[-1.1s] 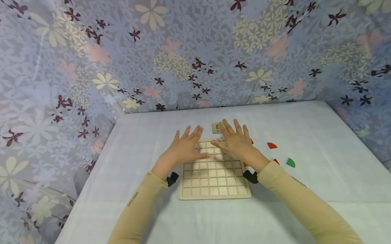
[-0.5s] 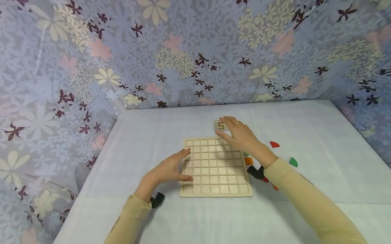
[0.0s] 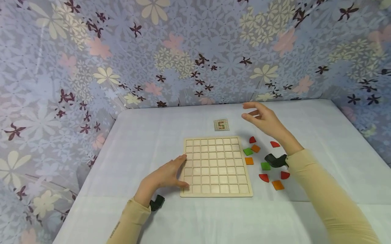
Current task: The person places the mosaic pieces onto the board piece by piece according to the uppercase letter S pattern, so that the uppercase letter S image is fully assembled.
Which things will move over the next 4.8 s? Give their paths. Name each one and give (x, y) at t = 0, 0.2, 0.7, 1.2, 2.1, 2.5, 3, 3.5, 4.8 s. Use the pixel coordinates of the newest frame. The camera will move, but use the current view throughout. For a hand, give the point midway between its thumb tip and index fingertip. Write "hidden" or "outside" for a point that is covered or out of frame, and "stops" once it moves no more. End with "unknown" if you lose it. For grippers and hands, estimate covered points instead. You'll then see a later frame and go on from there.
red quarter-circle mosaic piece: (275, 144) (275, 144) (275, 144) (275, 144) (274, 142) (274, 142) (275, 133) (272, 119) (231, 123)
right hand: (247, 111) (259, 110) (274, 126) (279, 136) (274, 143) (274, 143) (276, 133) (273, 120) (233, 123)

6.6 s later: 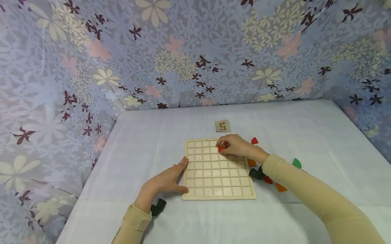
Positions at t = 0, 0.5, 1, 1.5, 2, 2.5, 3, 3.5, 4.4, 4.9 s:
orange square mosaic piece: (261, 149) (261, 149) (261, 149) (261, 149) (261, 149) (264, 148) (263, 147) (262, 148) (246, 121) (225, 130)
right hand: (223, 150) (223, 144) (244, 122) (261, 130) (267, 138) (266, 146) (264, 146) (264, 146) (248, 121) (228, 129)

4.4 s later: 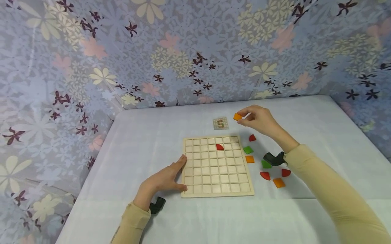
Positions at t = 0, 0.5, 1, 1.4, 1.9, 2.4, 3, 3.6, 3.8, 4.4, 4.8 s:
orange square mosaic piece: (238, 117) (218, 126) (211, 138) (211, 146) stops
right hand: (242, 119) (222, 127) (216, 138) (216, 146) (215, 149) (215, 148) (214, 147) (230, 111) (241, 108) (255, 120) (256, 129)

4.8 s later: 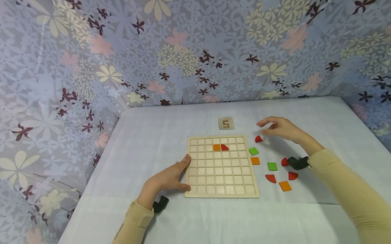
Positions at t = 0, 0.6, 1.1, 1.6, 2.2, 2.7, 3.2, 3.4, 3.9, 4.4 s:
red quarter-circle mosaic piece: (258, 139) (258, 139) (258, 139) (258, 139) (256, 128) (246, 115) (225, 115) (218, 118) (208, 133) (207, 142)
right hand: (263, 129) (260, 137) (260, 140) (260, 140) (259, 129) (249, 116) (229, 116) (222, 119) (212, 134) (211, 143)

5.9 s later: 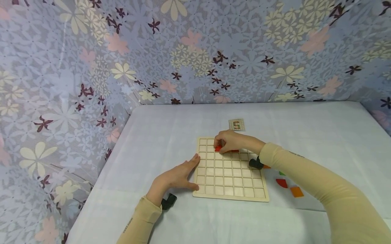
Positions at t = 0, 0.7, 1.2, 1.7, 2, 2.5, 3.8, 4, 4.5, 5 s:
light green square mosaic piece: (265, 155) (265, 155) (265, 155) (265, 155) (265, 155) (265, 154) (271, 131) (266, 127) (242, 129) (225, 143)
right hand: (222, 151) (239, 102) (275, 107) (275, 132) (271, 143) (269, 153) (274, 132) (269, 128) (246, 130) (230, 144)

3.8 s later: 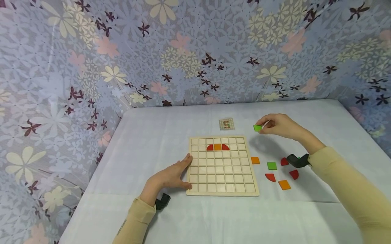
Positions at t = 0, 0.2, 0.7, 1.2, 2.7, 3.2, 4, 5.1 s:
light green square mosaic piece: (258, 127) (253, 124) (231, 127) (216, 141) (210, 153) stops
right hand: (261, 129) (256, 125) (234, 128) (220, 141) (214, 155) (214, 155) (214, 140) (267, 111)

